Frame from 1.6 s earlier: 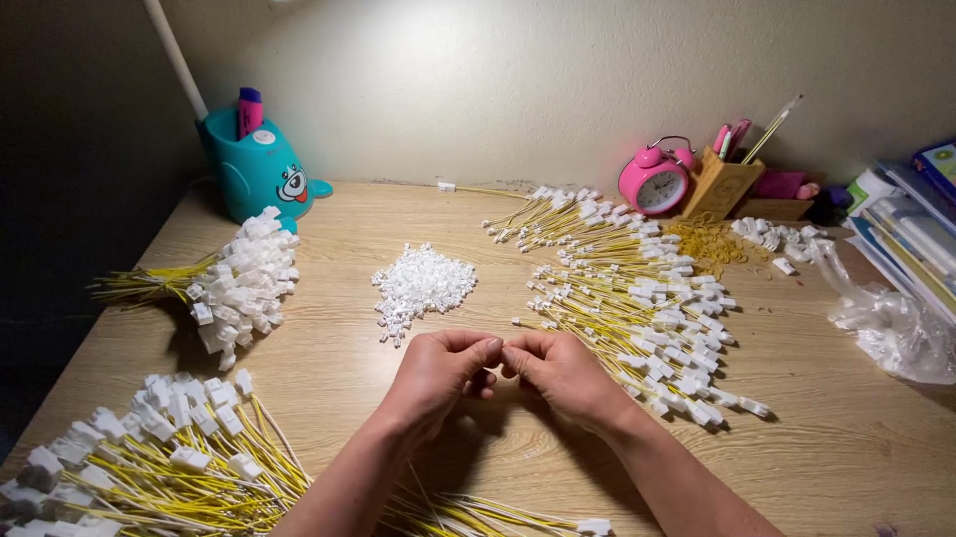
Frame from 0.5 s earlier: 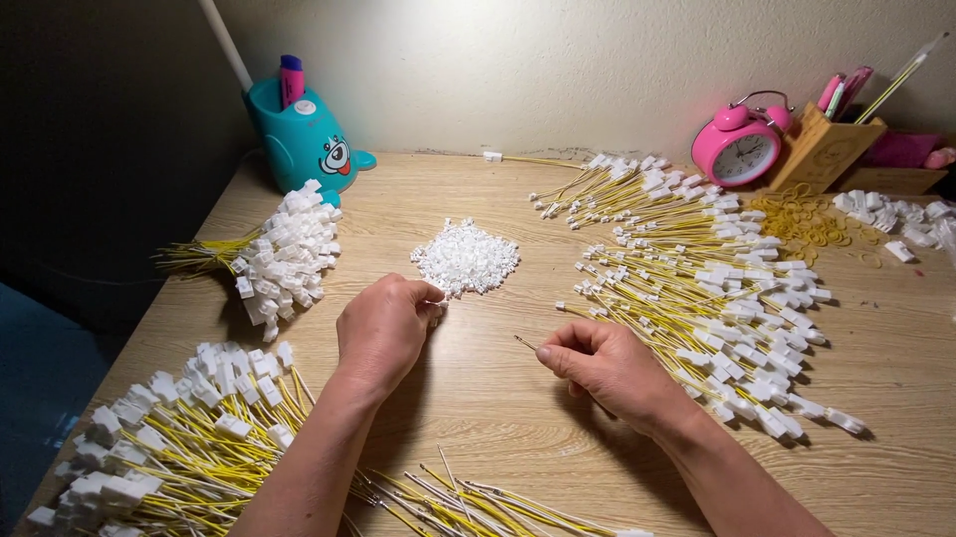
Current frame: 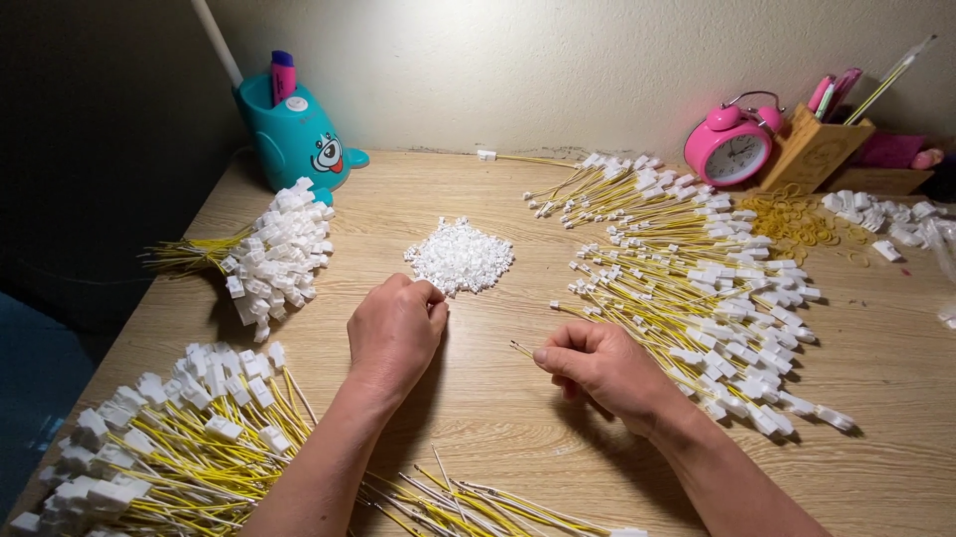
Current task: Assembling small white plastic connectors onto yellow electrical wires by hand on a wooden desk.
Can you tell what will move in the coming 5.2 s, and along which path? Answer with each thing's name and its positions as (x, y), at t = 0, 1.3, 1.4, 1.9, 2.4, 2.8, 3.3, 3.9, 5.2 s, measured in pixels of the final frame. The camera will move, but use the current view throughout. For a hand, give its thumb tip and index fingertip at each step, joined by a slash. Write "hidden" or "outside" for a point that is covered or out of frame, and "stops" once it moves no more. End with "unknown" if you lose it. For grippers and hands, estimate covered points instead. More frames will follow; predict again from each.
yellow and white wire pair with plug: (556, 371) (537, 347) (537, 342) (540, 337) (542, 330) (537, 345) (538, 349) (539, 355) (539, 368)
left hand: (443, 308)/(438, 306) (531, 342)/(531, 341) (528, 337)/(530, 335) (527, 331)/(532, 325) (537, 340)/(534, 337) (514, 325)/(518, 307) (526, 339)/(520, 308) (529, 352)/(525, 315) (531, 351)/(527, 318)
right hand: (541, 360)/(548, 366) (538, 350)/(541, 346) (542, 347)/(543, 342) (545, 341)/(545, 341) (548, 330)/(548, 336) (541, 338)/(545, 345) (544, 339)/(546, 343) (547, 346)/(551, 353) (546, 351)/(548, 356)

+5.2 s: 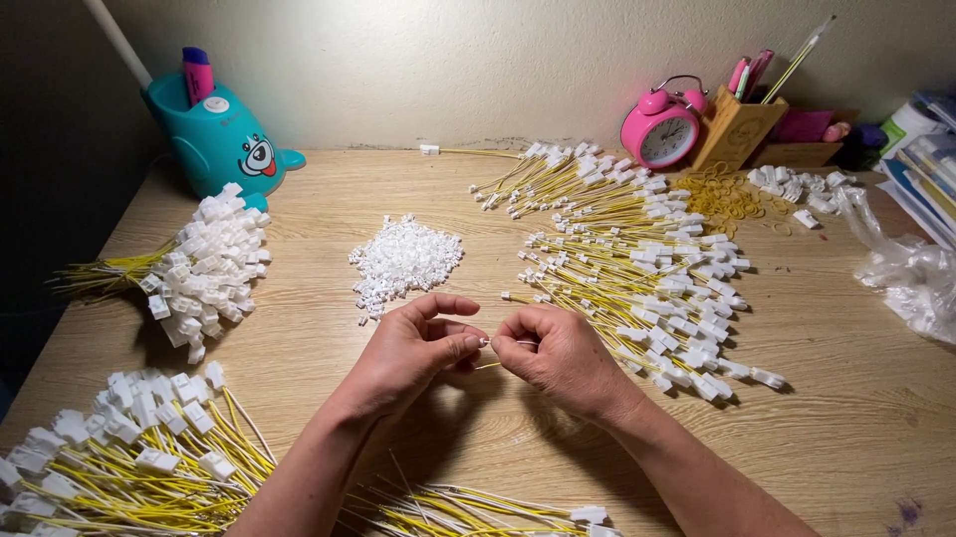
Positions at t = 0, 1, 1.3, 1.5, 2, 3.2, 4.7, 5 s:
yellow and white wire pair with plug: (491, 361) (488, 329) stops
small white plastic connector: (482, 342) (476, 325) (474, 320) (477, 322) (476, 325) (476, 330) stops
left hand: (483, 344)/(477, 311) (466, 326)/(456, 303) (463, 320)/(450, 299) (464, 323)/(451, 301) (465, 324)/(455, 303) (466, 327)/(458, 301) (470, 327)/(459, 299) (476, 332)/(466, 301)
right hand: (496, 343)/(499, 348) (488, 333)/(493, 336) (488, 329)/(486, 333) (493, 324)/(492, 325) (495, 319)/(502, 323) (492, 327)/(501, 331) (487, 332)/(497, 337) (495, 332)/(500, 341)

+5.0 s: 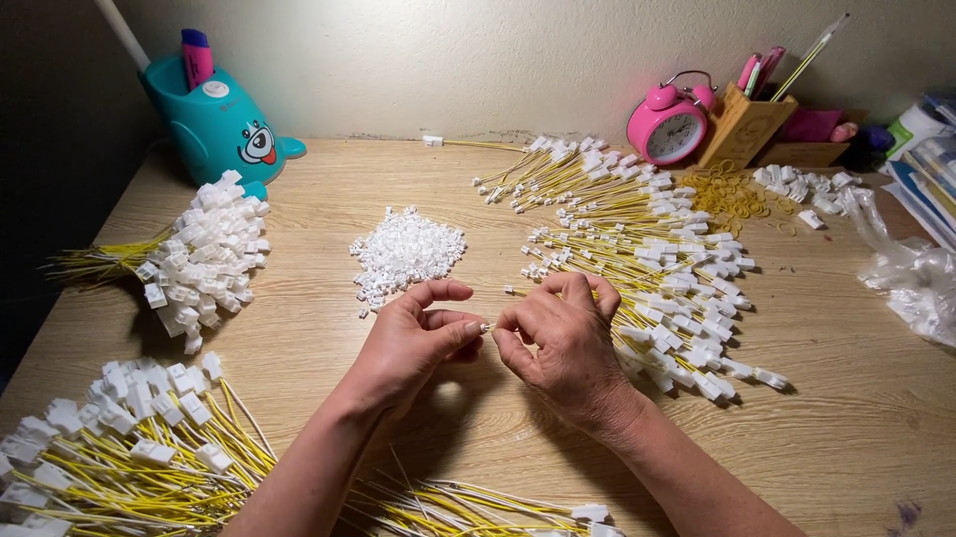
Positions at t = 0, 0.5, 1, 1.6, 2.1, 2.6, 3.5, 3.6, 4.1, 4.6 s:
yellow and white wire pair with plug: (493, 327) (492, 329) (536, 304) (539, 310) (539, 310) (539, 310) hidden hidden hidden hidden
yellow and white wire pair with plug: (512, 497) (512, 497) (512, 497) (504, 493) (541, 336) (514, 324) (484, 328) (486, 328) (483, 337) (484, 340)
small white plastic connector: (484, 327) (484, 331) (513, 293) (496, 284) stops
left hand: (480, 328)/(469, 296) (482, 331)/(472, 298) (470, 323)/(456, 288) (463, 320)/(463, 298) (437, 284)/(462, 291) (453, 290)/(461, 289) (476, 313)/(478, 305) (481, 315)/(483, 307) (346, 300)/(343, 291) (385, 332)/(373, 316)
right hand: (499, 329)/(504, 337) (494, 329)/(504, 338) (555, 309)/(553, 308) (578, 524)/(572, 503) (622, 374)/(610, 379) (577, 341)/(571, 353) (482, 317)/(475, 321) (485, 313)/(482, 316) (494, 331)/(493, 336) (494, 332)/(491, 330)

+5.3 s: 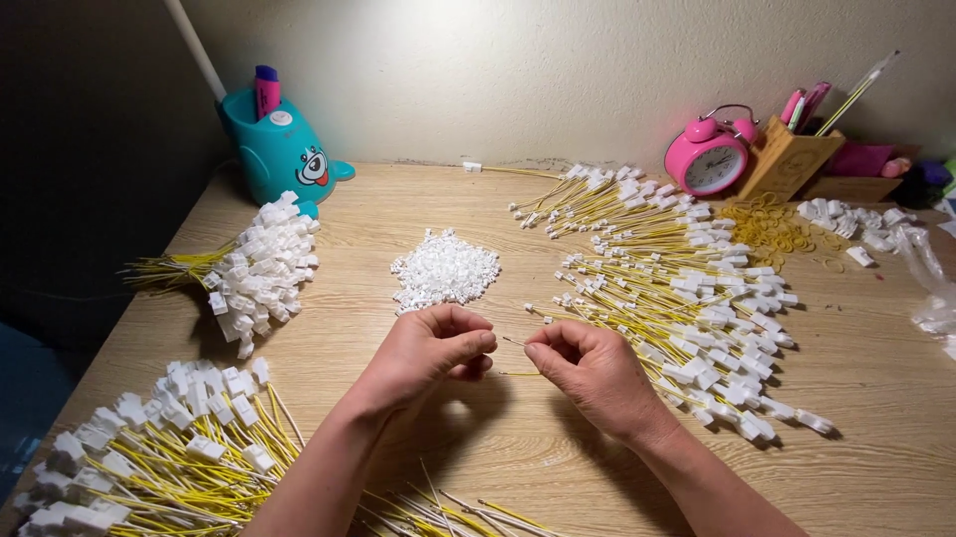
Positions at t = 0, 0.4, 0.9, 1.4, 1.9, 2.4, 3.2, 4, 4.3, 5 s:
small white plastic connector: hidden (498, 336) (499, 344) (501, 350) (505, 355) (505, 351) (511, 355) (516, 353) (503, 341) (502, 340)
left hand: (496, 343)/(491, 334) (493, 335)/(500, 332) (494, 338)/(503, 337) (498, 344)/(506, 343) (503, 351)/(505, 333) (500, 348)/(503, 327) (511, 357)/(510, 328) (517, 352)/(514, 324) (497, 332)/(495, 314) (496, 333)/(496, 313)
right hand: (531, 349)/(526, 346) (527, 350)/(523, 358) (529, 353)/(522, 357) (530, 356)/(530, 366) (536, 362)/(535, 372) (538, 359)/(539, 369) (536, 362)/(538, 372) (530, 356)/(526, 360) (534, 333)/(525, 342) (520, 354)/(521, 352)

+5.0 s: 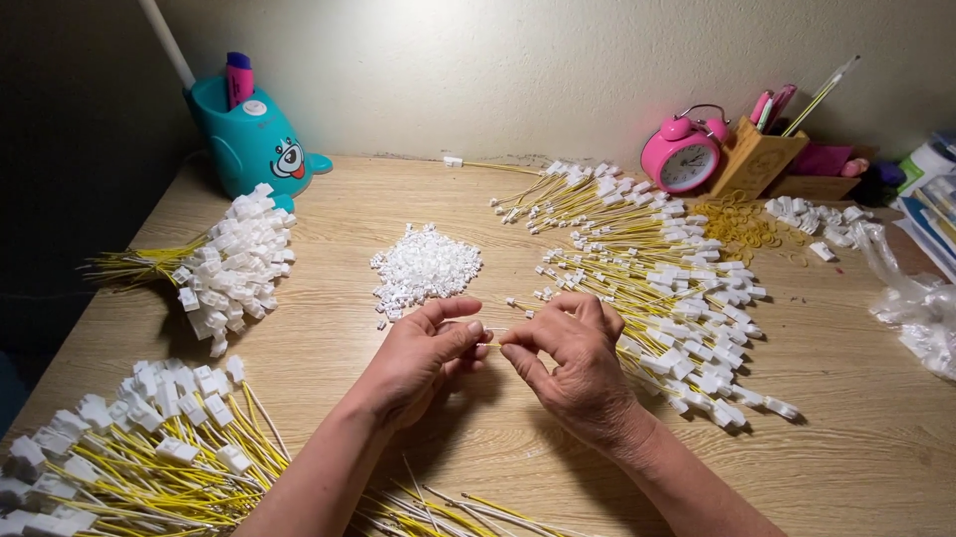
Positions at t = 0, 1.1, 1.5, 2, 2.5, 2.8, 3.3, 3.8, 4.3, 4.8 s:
yellow and white wire pair with plug: (499, 339) (506, 334) (506, 334) (506, 342) (502, 342) (506, 345) (511, 340) (512, 343) (532, 344) (557, 323)
small white plastic connector: (484, 336) (488, 335) (487, 337) (490, 344) (486, 342) (492, 347) (486, 343) (494, 346) (506, 347) (530, 314)
left hand: (478, 329)/(477, 308) (484, 329)/(483, 314) (484, 331)/(483, 316) (488, 340)/(486, 317) (487, 339)/(481, 311) (491, 344)/(487, 315) (485, 341)/(483, 310) (495, 347)/(493, 311) (506, 351)/(503, 313) (494, 341)/(492, 309)
right hand: (502, 348)/(503, 347) (516, 334)/(520, 342) (514, 340)/(519, 344) (515, 342)/(521, 353) (508, 348)/(512, 353) (511, 347)/(516, 355) (504, 344)/(512, 334) (512, 346)/(517, 347) (517, 352)/(525, 356) (548, 329)/(550, 331)

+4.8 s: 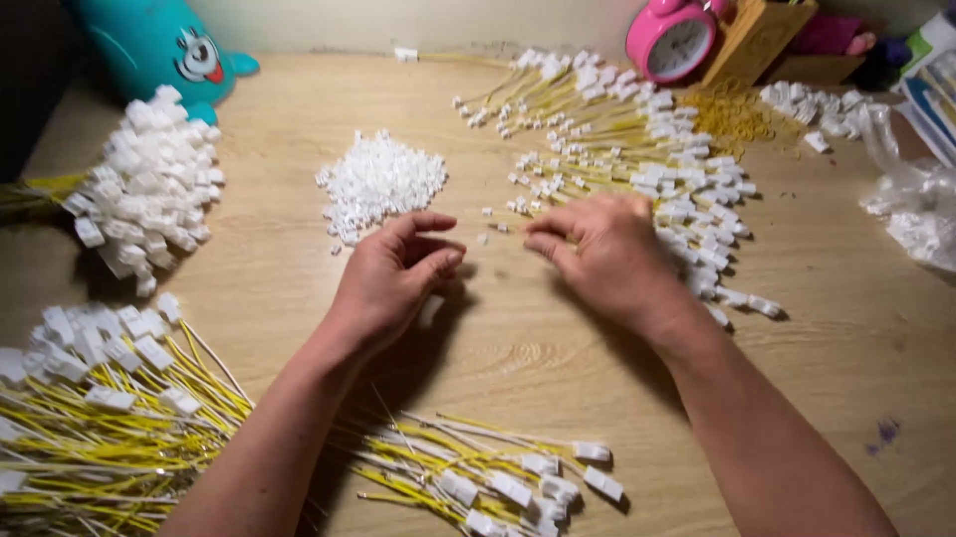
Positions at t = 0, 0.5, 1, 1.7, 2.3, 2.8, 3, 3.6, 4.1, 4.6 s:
yellow and white wire pair with plug: (508, 434) (506, 443) (532, 321) (536, 277) (528, 306) (469, 283) (469, 274) stops
yellow and white wire pair with plug: (460, 449) (460, 449) (411, 361) (419, 381) stops
left hand: (462, 260)/(458, 225) (457, 264)/(462, 247) (436, 236)/(473, 245) (422, 222)/(484, 245) (468, 289)/(472, 282) (464, 284)/(474, 268) (460, 277)/(472, 262) (339, 214)/(341, 193) (406, 225)/(404, 210) (406, 221)/(405, 216)
right hand: (521, 242)/(523, 244) (592, 476)/(581, 438) (632, 343)/(624, 324) (628, 299)/(625, 286) (591, 322)/(595, 311) (471, 274)/(471, 280) (474, 269)/(476, 287) (478, 287)/(476, 298) (475, 286)/(476, 287) (481, 282)/(480, 281)

